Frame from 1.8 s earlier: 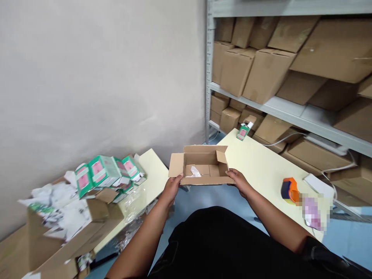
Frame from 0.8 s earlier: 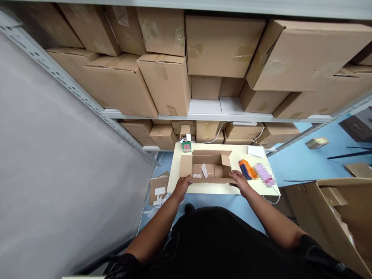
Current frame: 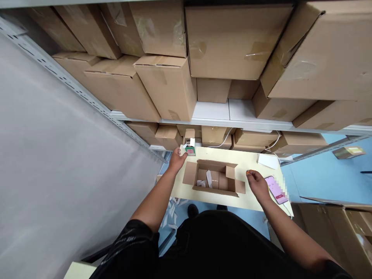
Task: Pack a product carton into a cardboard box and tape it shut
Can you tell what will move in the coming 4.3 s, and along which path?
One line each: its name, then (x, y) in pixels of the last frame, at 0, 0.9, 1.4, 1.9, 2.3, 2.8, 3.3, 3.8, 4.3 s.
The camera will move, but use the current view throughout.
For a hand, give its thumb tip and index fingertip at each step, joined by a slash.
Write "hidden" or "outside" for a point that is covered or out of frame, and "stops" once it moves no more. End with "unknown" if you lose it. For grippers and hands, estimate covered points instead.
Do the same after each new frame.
brown cardboard box: (214, 177) (214, 177) (214, 177) (214, 177) (216, 178) (216, 185) (219, 185) stops
green and white product carton: (190, 146) (192, 147) (188, 147) (203, 165) (209, 176) (205, 178) (213, 177) (215, 179) (217, 180)
left hand: (187, 153)/(181, 148) (191, 152)/(188, 142) (186, 151)/(184, 142) (204, 176)/(206, 174) (200, 183)/(199, 166) (200, 183)/(196, 165) (198, 181)/(200, 170) (199, 182)/(199, 168) (199, 181)/(198, 163)
right hand: (247, 174)/(247, 173) (196, 154)/(194, 149) (197, 149)/(197, 141) (208, 177)/(206, 159) (216, 187)/(213, 172) (210, 190)/(207, 173) (223, 185)/(221, 175) stops

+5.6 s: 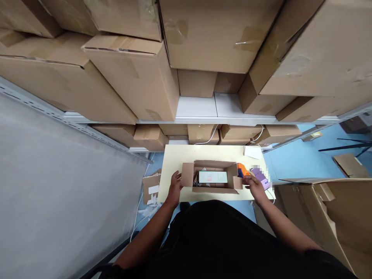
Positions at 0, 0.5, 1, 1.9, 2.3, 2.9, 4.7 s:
brown cardboard box: (213, 177) (212, 178) (213, 173) (212, 182) (196, 212) outside outside
left hand: (182, 180)/(180, 169) (198, 196)/(196, 187) (201, 191)/(198, 186) (201, 206)/(202, 205) (183, 256)/(185, 243) outside unknown
right hand: (247, 180)/(243, 178) (231, 194)/(229, 187) (231, 187)/(229, 185) (231, 178)/(229, 176) (215, 201)/(214, 198) outside outside

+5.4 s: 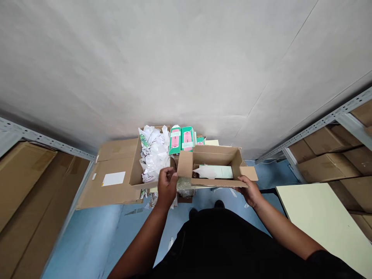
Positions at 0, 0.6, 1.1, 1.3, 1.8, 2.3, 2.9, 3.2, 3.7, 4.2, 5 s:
brown cardboard box: (216, 166) (224, 169) (265, 188) (297, 204) outside outside (363, 247) (362, 247) outside outside outside
left hand: (176, 172)/(174, 168) (193, 177)/(197, 172) (232, 185)/(236, 181) (260, 199)/(264, 193) (336, 239)/(335, 226) (348, 230)/(352, 225) (333, 221)/(334, 223) (333, 220)/(334, 220) (343, 223)/(366, 231) (357, 227)/(365, 219) (368, 233)/outside
right hand: (238, 177)/(240, 180) (246, 185)/(247, 189) (299, 221)/(289, 215) (344, 255)/(327, 241) outside outside outside/(367, 278) outside outside outside outside

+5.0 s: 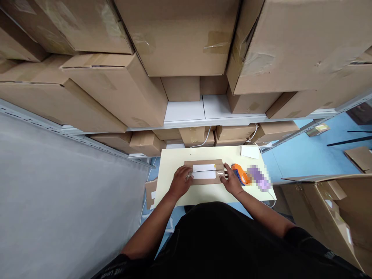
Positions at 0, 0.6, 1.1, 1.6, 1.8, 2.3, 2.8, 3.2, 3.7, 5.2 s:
orange and blue tape dispenser: (241, 174) (238, 172) (240, 170) (208, 166) (204, 167) (203, 166) (202, 170) (207, 168) stops
left hand: (192, 176)/(194, 169) (192, 179)/(194, 173) (192, 179)/(195, 173) (192, 180)/(195, 176) (189, 176)/(192, 175) (190, 165)/(192, 168) (191, 172)/(191, 172) (173, 171)/(175, 170) (176, 176)/(178, 175) (190, 170)/(191, 161)
right hand: (221, 176)/(224, 163) (237, 180)/(239, 178) (246, 179)/(244, 177) (212, 165)/(217, 169) (208, 165)/(213, 169) (208, 164)/(211, 168) (206, 166)/(209, 169) (211, 164)/(214, 167) stops

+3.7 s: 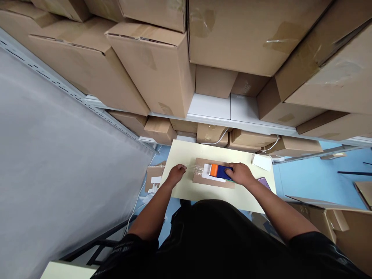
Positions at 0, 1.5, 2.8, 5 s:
orange and blue tape dispenser: (220, 171) (220, 172) (255, 180) (247, 174)
left hand: (184, 169)/(186, 169) (201, 167)/(202, 158) (203, 166)/(203, 158) (197, 183)/(197, 167)
right hand: (227, 169)/(226, 169) (225, 169)/(227, 171) (259, 178)/(264, 180) (230, 190)/(228, 176)

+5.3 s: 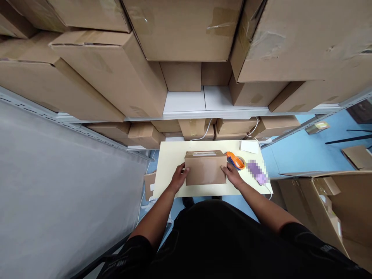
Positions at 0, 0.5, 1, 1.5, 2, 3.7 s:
orange and blue tape dispenser: (235, 160) (233, 159) (234, 157) (228, 172) (231, 174) (233, 196)
left hand: (188, 168)/(187, 163) (187, 162)/(189, 162) (191, 173)/(190, 170) (217, 161)/(218, 161) (222, 162)/(222, 165) (220, 160)/(221, 158)
right hand: (222, 167)/(219, 164) (229, 162)/(229, 165) (236, 164)/(236, 165) (230, 177)/(235, 177) (230, 183)/(236, 180) (232, 198)/(229, 199)

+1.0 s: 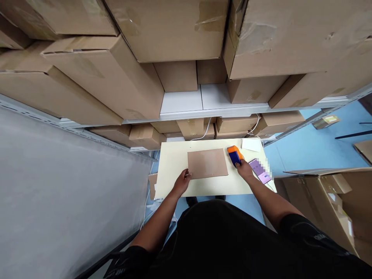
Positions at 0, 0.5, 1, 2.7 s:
orange and blue tape dispenser: (235, 156) (227, 172) (231, 174) (234, 195)
left hand: (191, 173)/(190, 170) (215, 161)/(217, 161) (221, 162)/(221, 165) (221, 159)/(222, 157)
right hand: (237, 163)/(238, 164) (230, 177)/(235, 177) (230, 183)/(237, 180) (234, 197)/(231, 198)

